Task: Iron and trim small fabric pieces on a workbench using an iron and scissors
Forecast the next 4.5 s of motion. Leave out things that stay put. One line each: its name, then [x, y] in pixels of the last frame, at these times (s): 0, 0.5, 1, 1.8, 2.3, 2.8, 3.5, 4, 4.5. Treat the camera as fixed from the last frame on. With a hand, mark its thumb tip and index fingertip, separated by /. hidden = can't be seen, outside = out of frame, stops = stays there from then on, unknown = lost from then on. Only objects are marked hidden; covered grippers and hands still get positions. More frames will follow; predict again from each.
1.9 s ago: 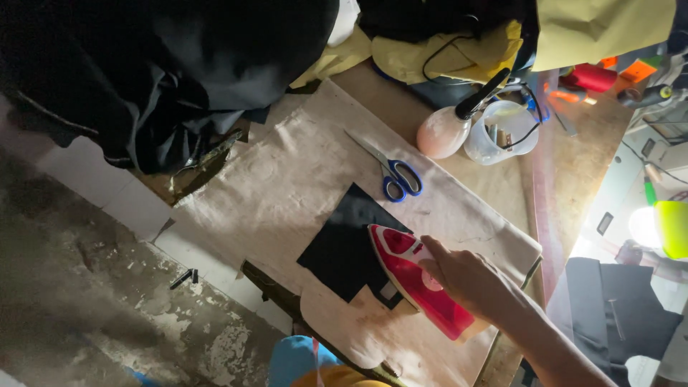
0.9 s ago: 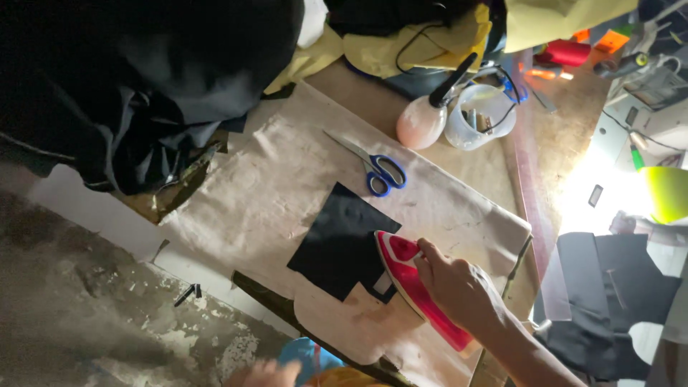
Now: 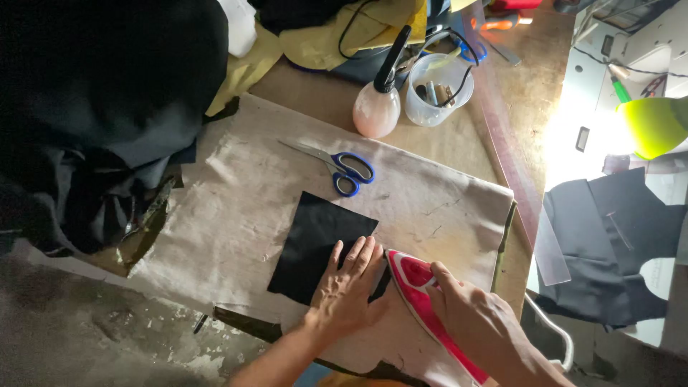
pink and white iron: [443, 312] [447, 306] [436, 292] [481, 244] stops
small black fabric piece: [325, 249] [323, 249] [323, 246] [327, 250] [327, 250] [316, 250] [319, 257] [318, 256] [318, 262]
translucent pink ruler: [507, 156] [507, 156] [507, 156] [502, 142] [506, 147] [447, 176] [326, 235] [319, 235] [326, 240]
left hand: [392, 300]/[381, 246] [393, 299]/[377, 248] [388, 295]/[371, 252] [390, 299]/[380, 258] [344, 294]/[339, 263] [391, 286]/[380, 245] [382, 319]/[370, 300] [383, 317]/[373, 270] [373, 316]/[362, 273]
right hand: [432, 291]/[434, 268] [446, 289]/[442, 265] [426, 281]/[424, 253] [506, 196]/[496, 180] [506, 176]/[535, 166] unknown

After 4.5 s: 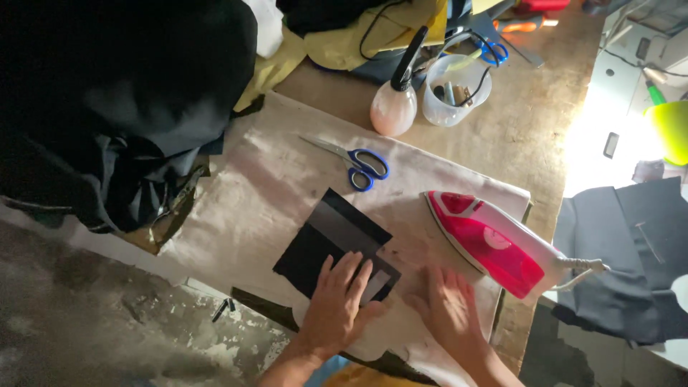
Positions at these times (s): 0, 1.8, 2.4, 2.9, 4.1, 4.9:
small black fabric piece: [333, 249] [351, 228] [353, 231] [354, 233] [355, 231] [386, 282]
translucent pink ruler: [342, 230] [517, 136] stops
left hand: [383, 303]/[374, 262] [375, 276]/[371, 287] [337, 283]/[330, 273] [332, 281]/[336, 273] [342, 271]/[338, 262] [372, 278]/[378, 244]
right hand: [411, 299]/[425, 271] [420, 280]/[413, 268] [389, 274]/[384, 263] [387, 279]/[382, 265] [386, 265]/[395, 256] [420, 277]/[430, 281]

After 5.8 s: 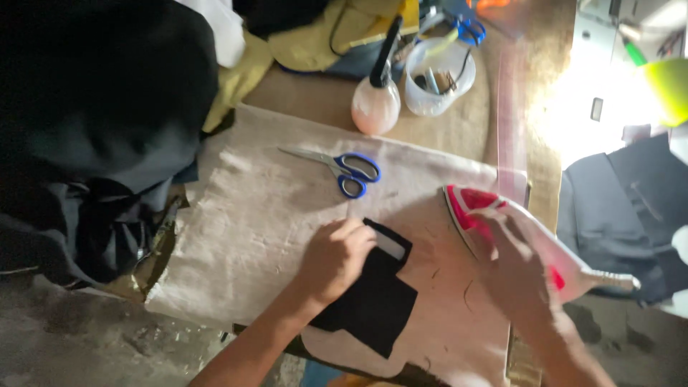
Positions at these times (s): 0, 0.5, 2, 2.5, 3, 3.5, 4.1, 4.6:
small black fabric piece: [371, 290] [359, 289] [351, 290] [353, 292] [346, 293] [343, 279] [330, 241] [340, 242]
left hand: [369, 249]/[368, 248] [379, 320]/[395, 275] [383, 320]/[384, 275] [336, 269]/[328, 273] [348, 243]/[348, 234] [348, 241]/[346, 237] [366, 291]/[364, 293] [341, 313]/[370, 278]
right hand: [472, 231]/[467, 218] [406, 263]/[409, 255] [396, 268]/[394, 259] [385, 268]/[389, 264] [379, 268]/[375, 252] [381, 254]/[381, 246] [389, 257]/[380, 246] [373, 282]/[388, 244]

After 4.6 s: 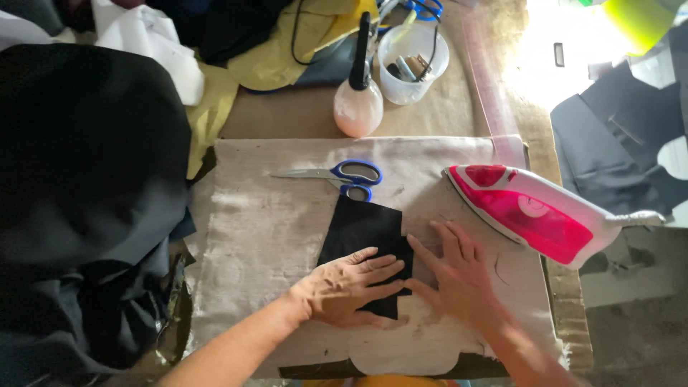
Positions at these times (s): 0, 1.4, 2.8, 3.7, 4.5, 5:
left hand: [387, 323]/[404, 280] [409, 296]/[404, 247] [398, 215]/[389, 209] [391, 210]/[392, 201] [409, 274]/[409, 223] [411, 273]/[412, 231]
right hand: [406, 282]/[411, 240] [405, 221]/[412, 219] [384, 278]/[400, 232] [377, 285]/[400, 231] [388, 275]/[394, 227] [390, 315]/[400, 250]

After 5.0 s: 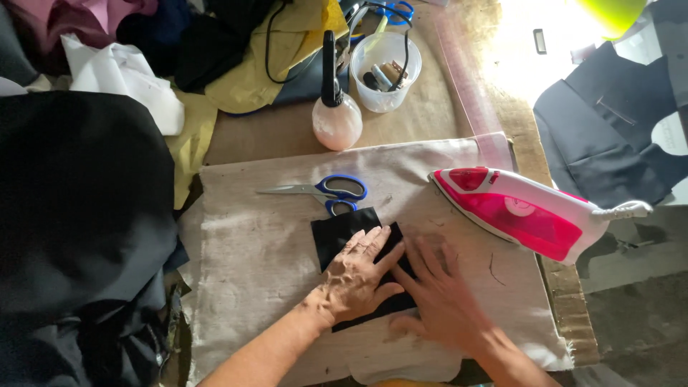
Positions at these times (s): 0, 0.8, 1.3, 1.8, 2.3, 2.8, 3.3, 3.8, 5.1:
pink and white iron: [516, 211] [516, 211] [516, 211] [516, 211] [484, 265] [457, 297] [462, 295] [501, 266] [492, 243]
left hand: [402, 284]/[399, 241] [410, 277]/[396, 235] [408, 277]/[396, 235] [410, 278]/[394, 235] stops
right hand: [386, 327]/[389, 261] [420, 318]/[422, 278] [414, 321]/[414, 281] [493, 243]/[521, 213] [483, 245]/[465, 220] [451, 291]/[442, 253] [466, 295]/[455, 252] [511, 253]/[518, 229] [505, 231]/[519, 227]

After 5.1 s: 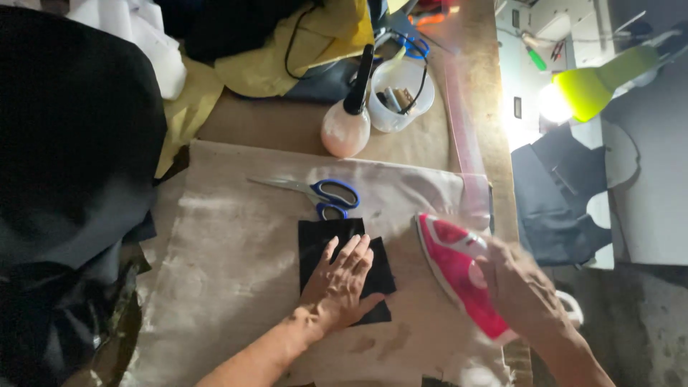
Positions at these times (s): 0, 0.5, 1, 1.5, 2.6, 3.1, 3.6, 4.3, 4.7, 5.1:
pink and white iron: [471, 274] [475, 271] [475, 271] [475, 271] [475, 271] [475, 271] [475, 271] [475, 271] [464, 263] [426, 320]
pale pink spray bottle with black nozzle: [347, 119] [347, 119] [347, 119] [347, 119] [344, 126] [436, 366] [421, 341] [324, 163] [333, 167] [333, 167]
left hand: [383, 298]/[372, 252] [378, 299]/[371, 250] [371, 320]/[375, 268] [364, 327]/[375, 271] [358, 329]/[369, 277] [364, 327]/[372, 274] [362, 328]/[370, 275] [361, 323]/[368, 273] stops
right hand: [478, 265]/[491, 264] [358, 317]/[380, 264] [353, 318]/[381, 264] [368, 290]/[372, 254] [340, 115]/[350, 102] [413, 347]/[412, 333] [386, 302]/[390, 288] [302, 141]/[328, 105] [470, 266]/[470, 237] [435, 344]/[435, 293]

